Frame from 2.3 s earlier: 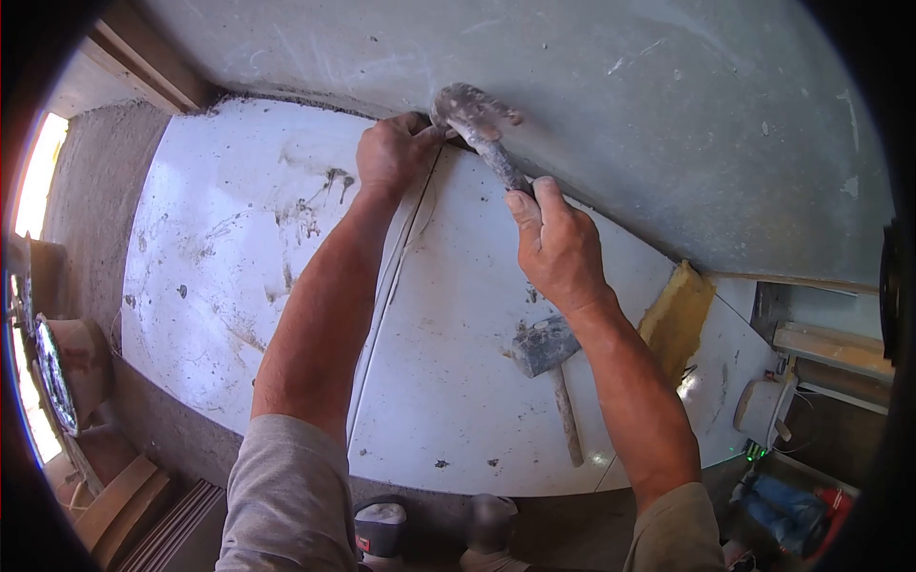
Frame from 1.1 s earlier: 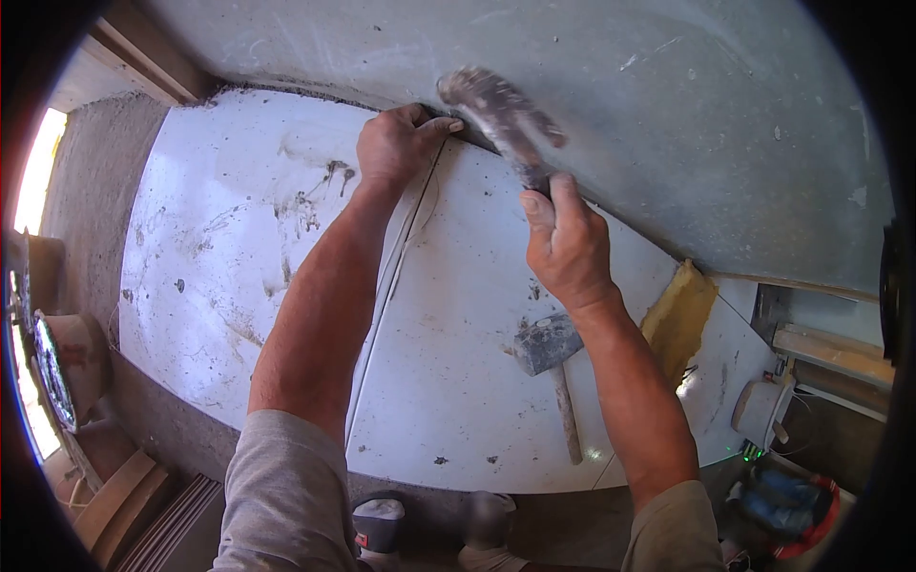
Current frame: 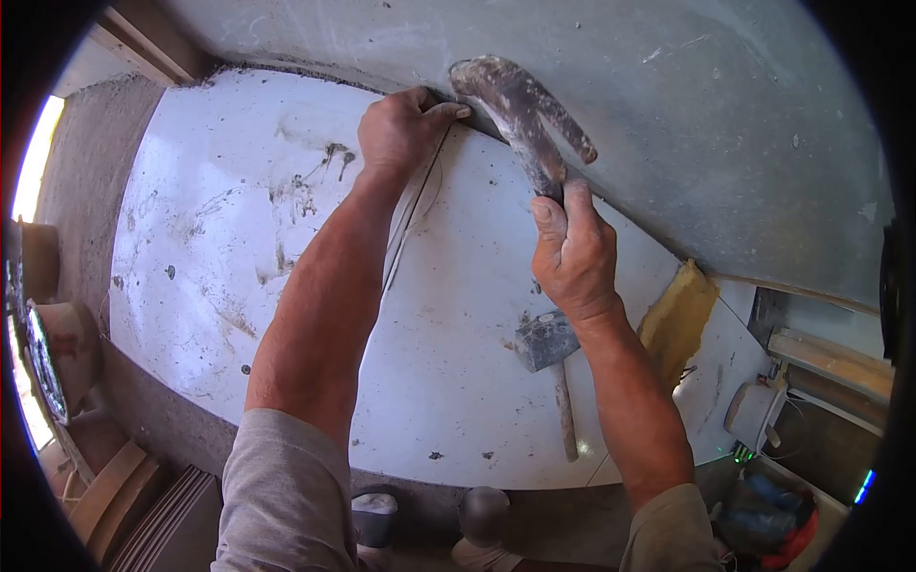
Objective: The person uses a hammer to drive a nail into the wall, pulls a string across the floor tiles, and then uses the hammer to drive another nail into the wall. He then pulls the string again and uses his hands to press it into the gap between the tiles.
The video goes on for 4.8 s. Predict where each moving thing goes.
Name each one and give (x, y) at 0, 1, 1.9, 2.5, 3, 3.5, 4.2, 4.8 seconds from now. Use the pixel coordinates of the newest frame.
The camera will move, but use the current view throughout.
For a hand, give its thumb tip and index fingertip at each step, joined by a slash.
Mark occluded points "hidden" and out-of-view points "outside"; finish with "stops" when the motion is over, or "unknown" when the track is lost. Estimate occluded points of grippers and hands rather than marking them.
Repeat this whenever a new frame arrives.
claw hammer: (545, 169) (526, 168) (526, 166) (567, 195) (674, 467) (629, 526) (612, 528) (577, 519)
thin white string: (405, 229) (406, 229) (407, 227) (411, 218) (398, 239) (392, 255) hidden hidden
left hand: (454, 110)/(429, 113) (453, 111)/(428, 112) (455, 112)/(431, 113) (462, 113)/(433, 113) (454, 117)/(433, 114) (452, 137)/(444, 121) (447, 124)/(442, 119) (439, 126)/(431, 125)
right hand: (525, 198)/(549, 203) (512, 197)/(538, 201) (517, 194)/(540, 198) (572, 235)/(589, 239) (671, 488)/(668, 492) (625, 536)/(628, 539) (606, 536)/(606, 544) (570, 526)/(574, 531)

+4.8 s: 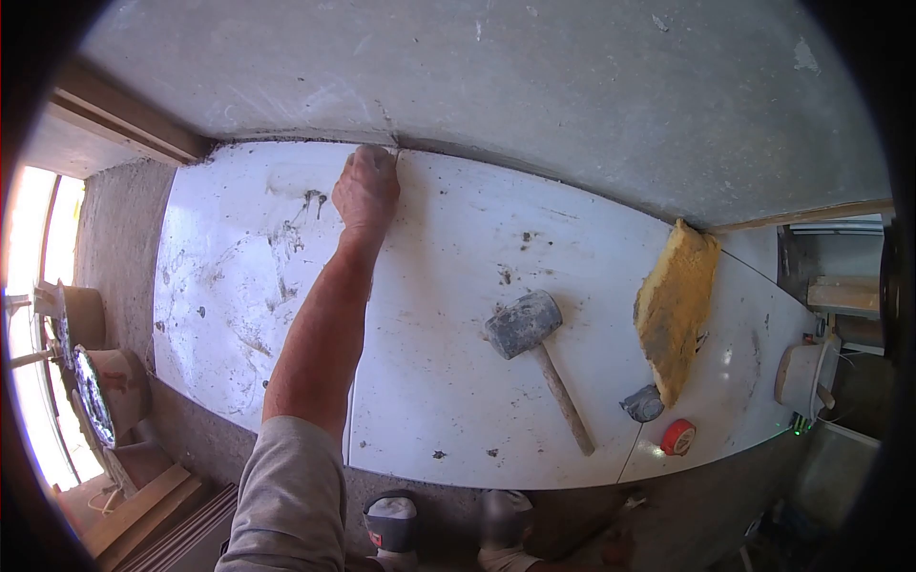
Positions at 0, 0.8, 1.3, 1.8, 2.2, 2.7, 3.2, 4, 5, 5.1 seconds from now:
claw hammer: (618, 521) hidden hidden hidden hidden hidden hidden hidden (556, 483) hidden
right hand: (610, 529)/(616, 534) (433, 178)/(418, 154) (419, 176)/(403, 153) (416, 174)/(401, 149) (418, 177)/(403, 154) (423, 179)/(404, 156) (427, 176)/(410, 148) (424, 181)/(404, 150) (425, 166)/(404, 147) (429, 172)/(406, 150)

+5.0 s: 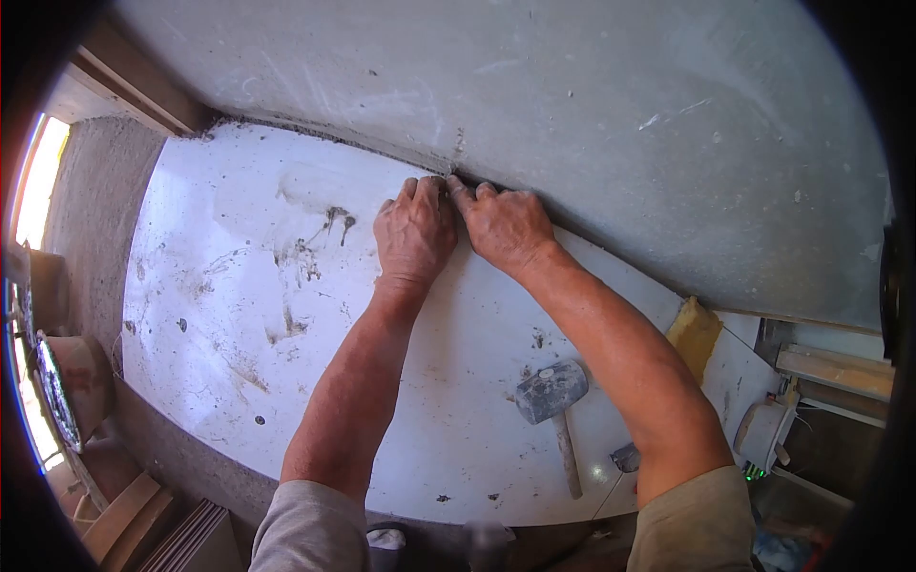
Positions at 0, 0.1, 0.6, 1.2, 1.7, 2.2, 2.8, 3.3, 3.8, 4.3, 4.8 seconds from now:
thin white string: hidden hidden hidden hidden hidden hidden hidden hidden hidden (407, 323) (438, 214)
left hand: (441, 195)/(439, 188) (442, 197)/(440, 185) (442, 201)/(441, 182) (438, 198)/(442, 183) (439, 197)/(435, 189) (436, 197)/(425, 185) (438, 200)/(430, 184) (437, 202)/(429, 182) (436, 203)/(429, 184) (438, 223)/(429, 201) (435, 269)/(434, 245)
right hand: (480, 208)/(457, 178) (483, 216)/(459, 184) (488, 223)/(463, 187) (482, 220)/(463, 186) (482, 223)/(463, 186) (463, 224)/(450, 182) (466, 230)/(453, 185) (463, 230)/(453, 185) (461, 230)/(457, 191) (460, 234)/(453, 188) (610, 398)/(607, 359)

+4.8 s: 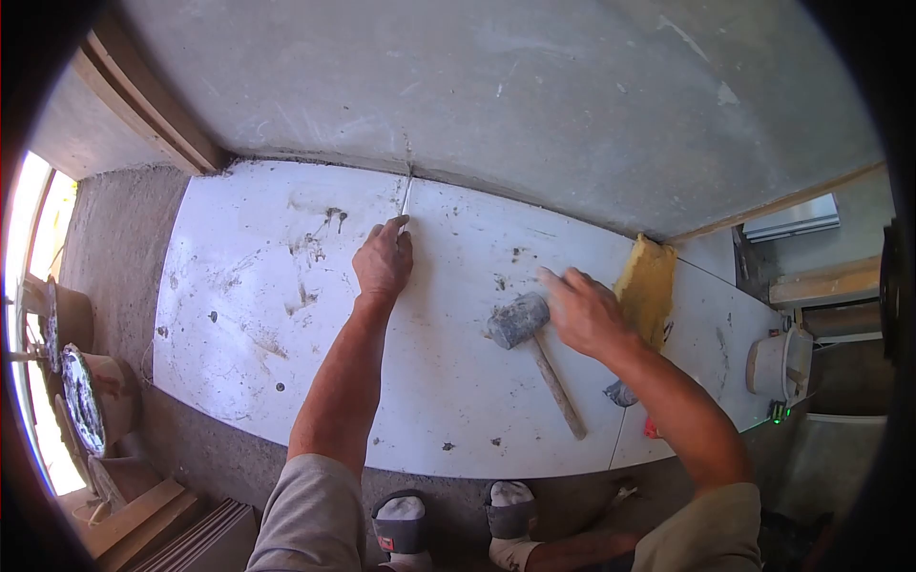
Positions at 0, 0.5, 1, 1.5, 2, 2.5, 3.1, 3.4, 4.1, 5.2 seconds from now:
thin white string: (404, 200) (383, 267) (369, 301) (385, 291) (386, 280) (387, 264) (383, 287) hidden hidden (348, 315)
long dark nail: (409, 172) (409, 172) (409, 172) (409, 172) hidden hidden hidden hidden hidden (332, 361)
left hand: (406, 235)/(404, 220) (375, 301)/(370, 300) (351, 354)/(340, 348) (399, 219)/(388, 201) (413, 169)/(398, 170) (412, 168)/(400, 169) (417, 184)/(410, 174) (410, 171)/(398, 175) (414, 172)/(405, 175) (332, 362)/(341, 368)
right hand: (560, 303)/(548, 272) (609, 394)/(607, 371) (600, 377)/(598, 356) (626, 400)/(624, 384) (625, 403)/(622, 387) (619, 389)/(614, 370) (458, 212)/(456, 192) (450, 229)/(448, 213) (437, 235)/(440, 211) (415, 251)/(419, 215)

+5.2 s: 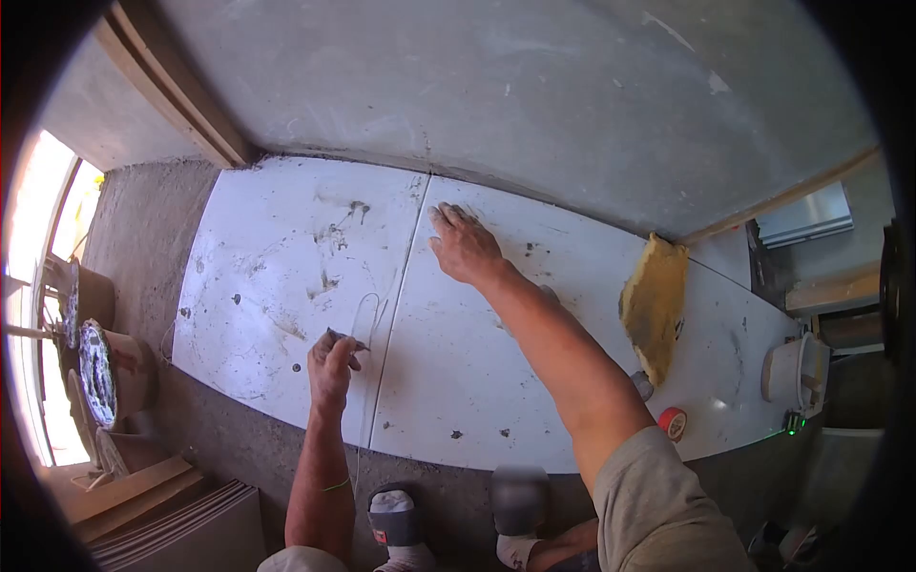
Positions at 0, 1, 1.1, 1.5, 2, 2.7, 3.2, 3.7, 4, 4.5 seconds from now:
thin white string: (366, 300) (364, 309) (365, 307) (390, 310) (425, 336) (376, 366) (392, 357) (428, 352) (478, 366) (540, 437)
long dark nail: (348, 340) (343, 345) (349, 343) (471, 309) (536, 373) (521, 378) (544, 394) hidden hidden hidden
left hand: (348, 341)/(356, 349) (344, 345)/(348, 358) (349, 343)/(353, 356) (468, 311)/(467, 324) (538, 372)/(524, 376) (523, 390)/(516, 390) (543, 398)/(528, 396) (519, 384)/(511, 385) (571, 413)/(558, 413) (614, 478)/(602, 473)
right hand: (432, 242)/(437, 209) (467, 244)/(481, 214) (453, 271)/(459, 238) (506, 328)/(496, 313) (541, 379)/(546, 374) (530, 396)/(528, 397) (551, 384)/(555, 381) (562, 438)/(567, 433) (586, 498)/(588, 493) (621, 489)/(615, 481)

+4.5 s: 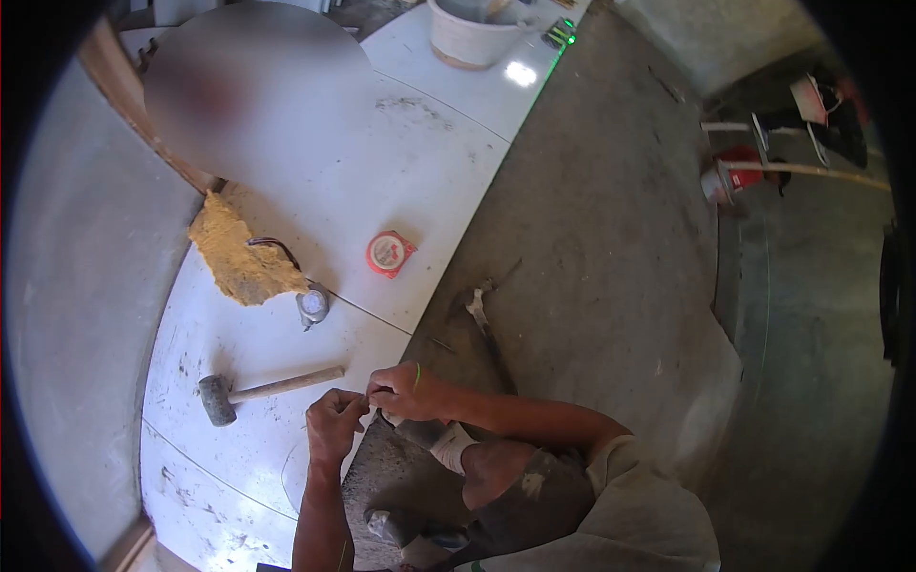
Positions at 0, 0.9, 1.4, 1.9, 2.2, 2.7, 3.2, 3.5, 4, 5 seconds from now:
thin white string: (288, 460) hidden hidden hidden hidden hidden hidden hidden (311, 525) (261, 476)
small metal nail: hidden hidden hidden hidden hidden hidden hidden hidden (282, 373) (190, 465)
left hand: (363, 399)/(359, 402) (444, 394)/(435, 396) (418, 337)/(409, 340) (384, 295)/(381, 302) (359, 337)/(359, 341) (392, 319)/(388, 321) (360, 321)/(360, 325) (338, 333)/(342, 337) (285, 381)/(290, 380) (197, 471)/(191, 466)
right hand: (375, 401)/(372, 394) (444, 385)/(444, 385) (589, 301)/(589, 310) (582, 288)/(583, 293) (596, 292)/(595, 298) (585, 305)/(587, 309) (569, 273)/(568, 277) (425, 287)/(417, 277) (290, 369)/(279, 365) (194, 465)/(186, 457)

